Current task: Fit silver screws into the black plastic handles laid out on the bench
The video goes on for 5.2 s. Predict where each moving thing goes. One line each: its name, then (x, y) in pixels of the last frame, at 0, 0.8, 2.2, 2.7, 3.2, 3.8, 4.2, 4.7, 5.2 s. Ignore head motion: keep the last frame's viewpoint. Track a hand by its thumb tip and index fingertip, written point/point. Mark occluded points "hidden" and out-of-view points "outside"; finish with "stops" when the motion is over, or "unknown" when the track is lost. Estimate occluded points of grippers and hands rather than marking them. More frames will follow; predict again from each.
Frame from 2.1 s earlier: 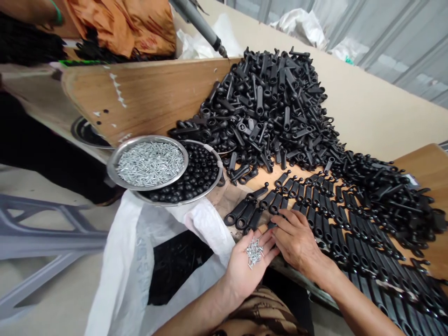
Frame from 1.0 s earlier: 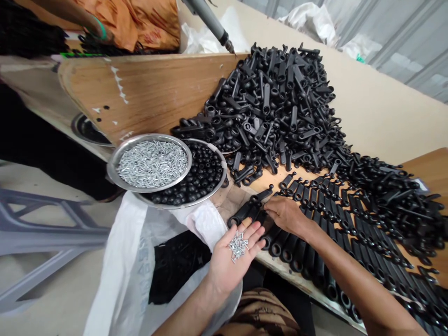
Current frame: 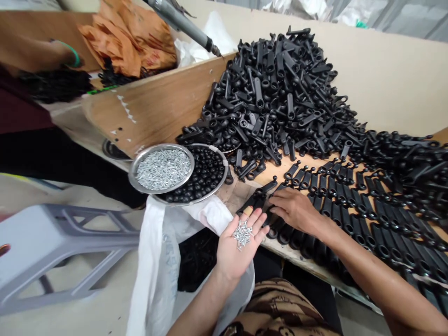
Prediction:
handful of small silver screws: (242, 234) (264, 252) (239, 237) (238, 234) (235, 234) (234, 233) (238, 237) (254, 248) (257, 248)
left hand: (240, 217)/(249, 208) (267, 233)/(275, 229) (239, 218)/(246, 212) (239, 216)/(244, 209) (234, 217)/(244, 209) (232, 216)/(243, 209) (237, 217)/(247, 210) (256, 228)/(261, 224) (258, 227)/(266, 223)
right hand: (272, 210)/(270, 209) (278, 258)/(270, 259) (260, 232)/(253, 232) (258, 230)/(252, 230) (265, 206)/(262, 209) (262, 190)/(265, 196) (257, 232)/(248, 231) (267, 245)/(259, 247) (272, 247)/(263, 246)

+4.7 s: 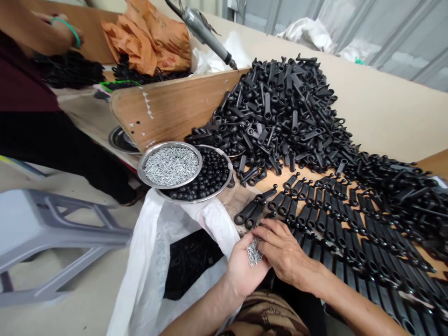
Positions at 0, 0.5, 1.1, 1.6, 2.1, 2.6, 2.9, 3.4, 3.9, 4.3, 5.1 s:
handful of small silver screws: (254, 252) (257, 252) (257, 247) (246, 239) (239, 236) (210, 227) (213, 227) (220, 227) (232, 233) (247, 240) (268, 267)
left hand: (257, 232)/(263, 229) (259, 231)/(268, 227) (259, 228)/(266, 225) (245, 221)/(257, 217) (239, 219)/(250, 214) (207, 211)/(218, 200) (209, 211)/(220, 200) (217, 211)/(227, 201) (230, 216)/(240, 206) (247, 223)/(258, 215) (274, 246)/(281, 242)
right hand: (268, 249)/(259, 251) (272, 252)/(264, 250) (270, 249)/(266, 252) (262, 200)/(261, 204) (255, 198)/(257, 201) (252, 203)/(254, 204) (248, 205)/(251, 207) (263, 203)/(265, 205) (262, 208)/(262, 211) (271, 217)/(271, 215) (280, 280)/(272, 275)

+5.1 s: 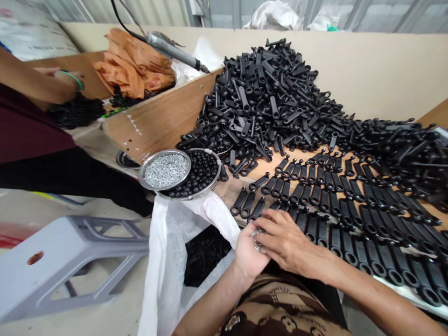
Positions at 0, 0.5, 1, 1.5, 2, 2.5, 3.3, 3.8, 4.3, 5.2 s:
handful of small silver screws: (257, 239) (258, 234) (250, 230) (247, 227) (249, 226) (246, 220) (239, 218) (245, 220) (280, 248) (308, 300)
left hand: (262, 221)/(267, 217) (263, 219)/(269, 215) (253, 213)/(259, 210) (245, 211)/(256, 204) (248, 211)/(259, 205) (244, 207)/(255, 202) (239, 204)/(249, 201) (245, 207)/(255, 203) (285, 232)/(294, 232) (313, 278)/(323, 285)
right hand: (264, 246)/(259, 244) (268, 239)/(261, 240) (261, 228)/(256, 232) (265, 211)/(260, 212) (265, 213)/(259, 215) (269, 172)/(264, 177) (269, 170)/(262, 170) (265, 180)/(261, 181) (289, 255)/(283, 254) (328, 316)/(319, 316)

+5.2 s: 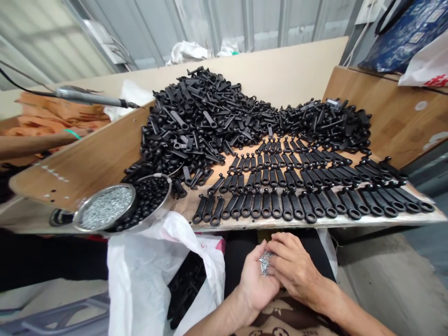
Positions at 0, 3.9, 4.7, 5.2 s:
handful of small silver screws: (265, 262) (263, 244) hidden hidden
right hand: (275, 264)/(271, 269) (265, 250)/(262, 249) (253, 170)/(254, 174) (252, 167)/(250, 168)

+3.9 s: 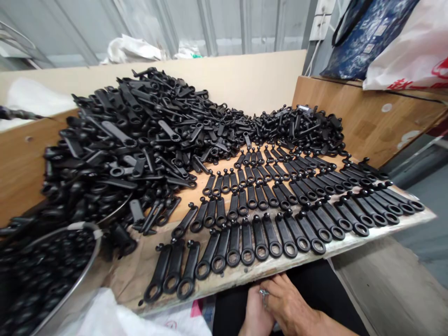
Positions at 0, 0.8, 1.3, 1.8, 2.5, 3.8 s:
handful of small silver screws: (263, 294) hidden hidden hidden (266, 300) (265, 303)
right hand: (268, 308)/(264, 306) (238, 198)/(240, 202) (234, 188)/(232, 190) (237, 188)/(234, 192) (272, 310)/(266, 309) (276, 308)/(265, 309)

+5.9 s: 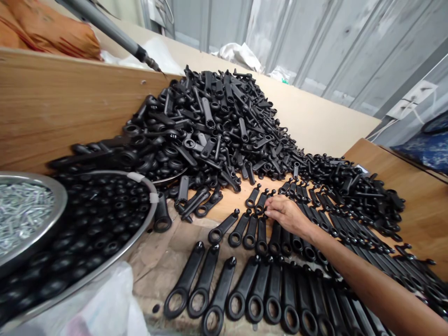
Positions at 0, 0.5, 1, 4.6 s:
right hand: (267, 212)/(269, 218) (265, 215)/(263, 218) outside outside

